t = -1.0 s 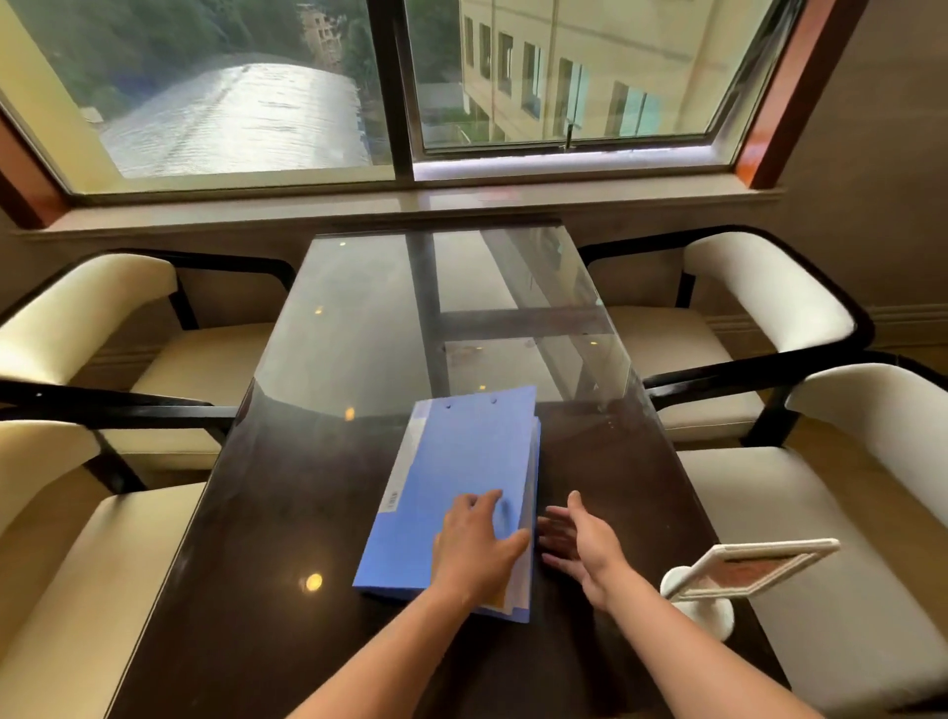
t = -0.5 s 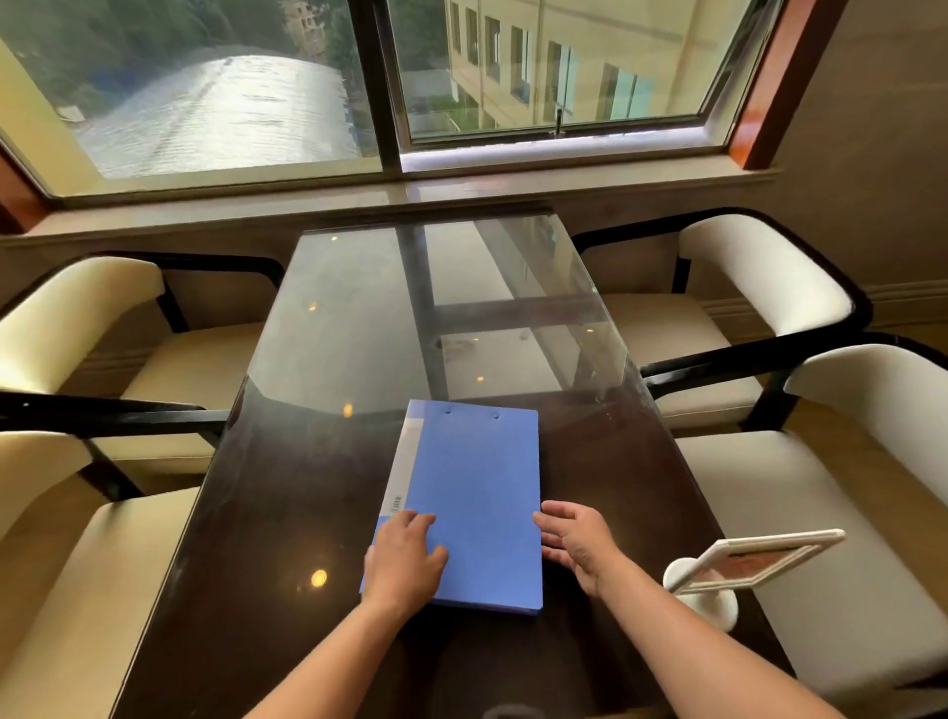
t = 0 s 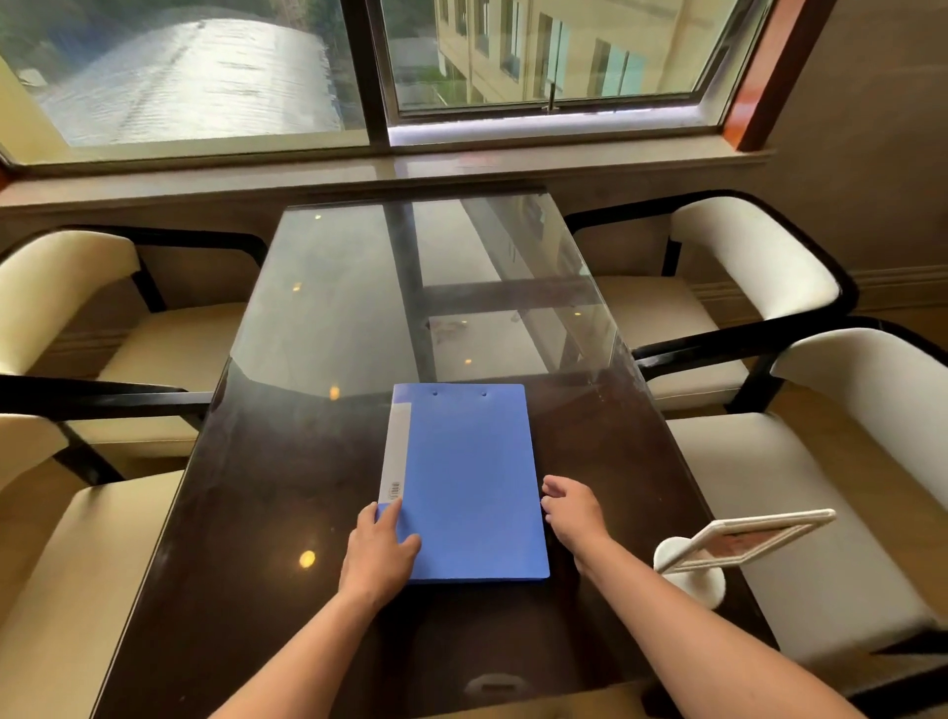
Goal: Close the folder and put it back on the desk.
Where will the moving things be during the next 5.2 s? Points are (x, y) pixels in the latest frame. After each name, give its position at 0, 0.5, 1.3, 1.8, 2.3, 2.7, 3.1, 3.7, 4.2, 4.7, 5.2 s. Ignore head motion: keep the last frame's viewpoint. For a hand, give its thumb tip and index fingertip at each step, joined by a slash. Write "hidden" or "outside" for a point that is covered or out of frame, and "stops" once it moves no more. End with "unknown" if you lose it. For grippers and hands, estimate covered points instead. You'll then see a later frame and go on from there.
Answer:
blue folder: (461, 476) (463, 479) (474, 498) (484, 513) (488, 518) (490, 519) (492, 518) (499, 518) stops
left hand: (411, 532)/(396, 496) (393, 521)/(393, 505) (401, 546)/(408, 541) (414, 561)/(419, 555) (422, 568)/(422, 558) (421, 574)/(428, 564) (431, 575)/(429, 562) (439, 582)/(440, 563) (436, 587)/(437, 574) (438, 584)/(443, 572) (434, 571)/(445, 546)
right hand: (548, 503)/(548, 489) (548, 496)/(548, 481) (559, 518)/(563, 498) (575, 531)/(578, 511) (579, 526)/(581, 516) (591, 542)/(590, 572) (595, 547)/(591, 564) (602, 547)/(600, 563) (601, 548)/(595, 544) (601, 547)/(593, 544) (591, 536)/(592, 524)

